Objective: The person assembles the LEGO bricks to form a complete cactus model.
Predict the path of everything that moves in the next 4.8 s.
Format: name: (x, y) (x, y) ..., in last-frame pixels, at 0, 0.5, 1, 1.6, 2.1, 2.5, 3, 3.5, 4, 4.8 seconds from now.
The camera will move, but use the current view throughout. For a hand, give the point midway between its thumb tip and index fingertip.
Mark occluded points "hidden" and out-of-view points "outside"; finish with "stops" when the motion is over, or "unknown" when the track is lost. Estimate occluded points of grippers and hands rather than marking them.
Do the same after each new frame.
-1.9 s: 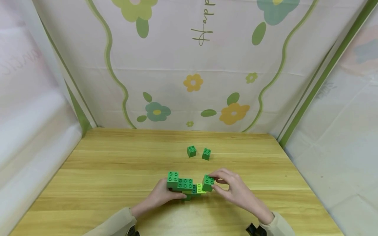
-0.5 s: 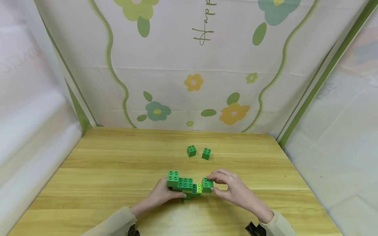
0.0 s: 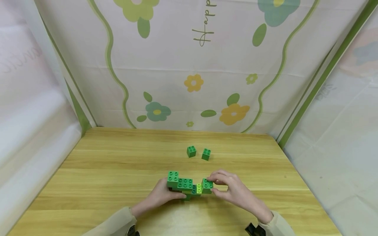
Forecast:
right hand: (209, 188) (209, 188) (208, 188) (207, 187) (209, 172) (210, 165) (209, 156) stops

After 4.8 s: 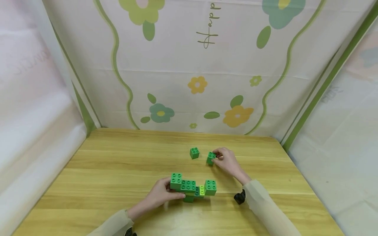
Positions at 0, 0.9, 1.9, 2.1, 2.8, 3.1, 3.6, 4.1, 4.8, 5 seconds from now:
green square LEGO brick: (211, 158) (206, 162) (196, 175) (195, 177) (193, 180) (192, 182) stops
right hand: (213, 157) (207, 163) (196, 176) (195, 178) (193, 182) (192, 183) stops

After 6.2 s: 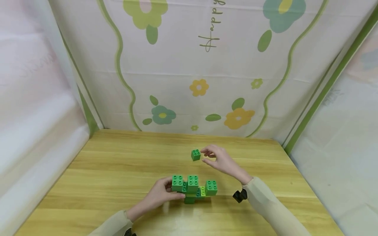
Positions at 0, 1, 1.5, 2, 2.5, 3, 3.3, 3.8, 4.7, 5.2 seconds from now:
green square LEGO brick: (196, 155) (196, 155) (196, 154) (195, 156) (196, 159) (196, 160) (196, 163) (196, 165) (194, 174) (193, 177)
right hand: (201, 158) (200, 153) (197, 154) (197, 157) (198, 159) (198, 160) (198, 163) (199, 165) (196, 175) (194, 177)

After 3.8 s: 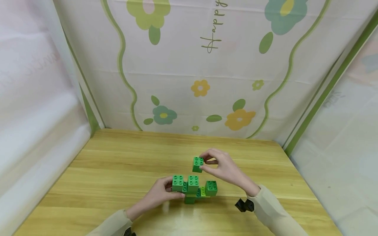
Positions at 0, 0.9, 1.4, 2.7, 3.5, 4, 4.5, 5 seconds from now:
green square LEGO brick: (198, 165) (196, 173) (194, 176) (196, 176) (195, 176) (194, 176) (194, 176) (195, 172)
right hand: (200, 165) (197, 175) (195, 177) (196, 179) (196, 177) (209, 184) (214, 189) (212, 187)

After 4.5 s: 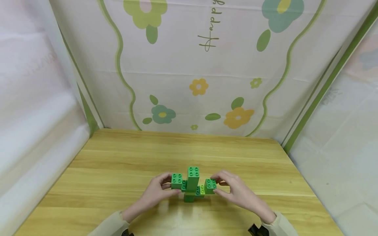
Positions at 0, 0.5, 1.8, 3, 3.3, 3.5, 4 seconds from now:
green LEGO cactus model: (191, 190) (191, 188) (191, 174) stops
green square LEGO brick: (210, 186) (210, 185) (208, 170) (205, 171) stops
green square LEGO brick: (192, 186) (192, 182) (191, 162) stops
green square LEGO brick: (193, 174) (193, 170) (192, 152) (190, 154) stops
left hand: (180, 187) (180, 185) (181, 167) (180, 170) stops
right hand: (213, 188) (211, 185) (209, 169) (207, 173) (207, 175) (205, 176) (200, 178)

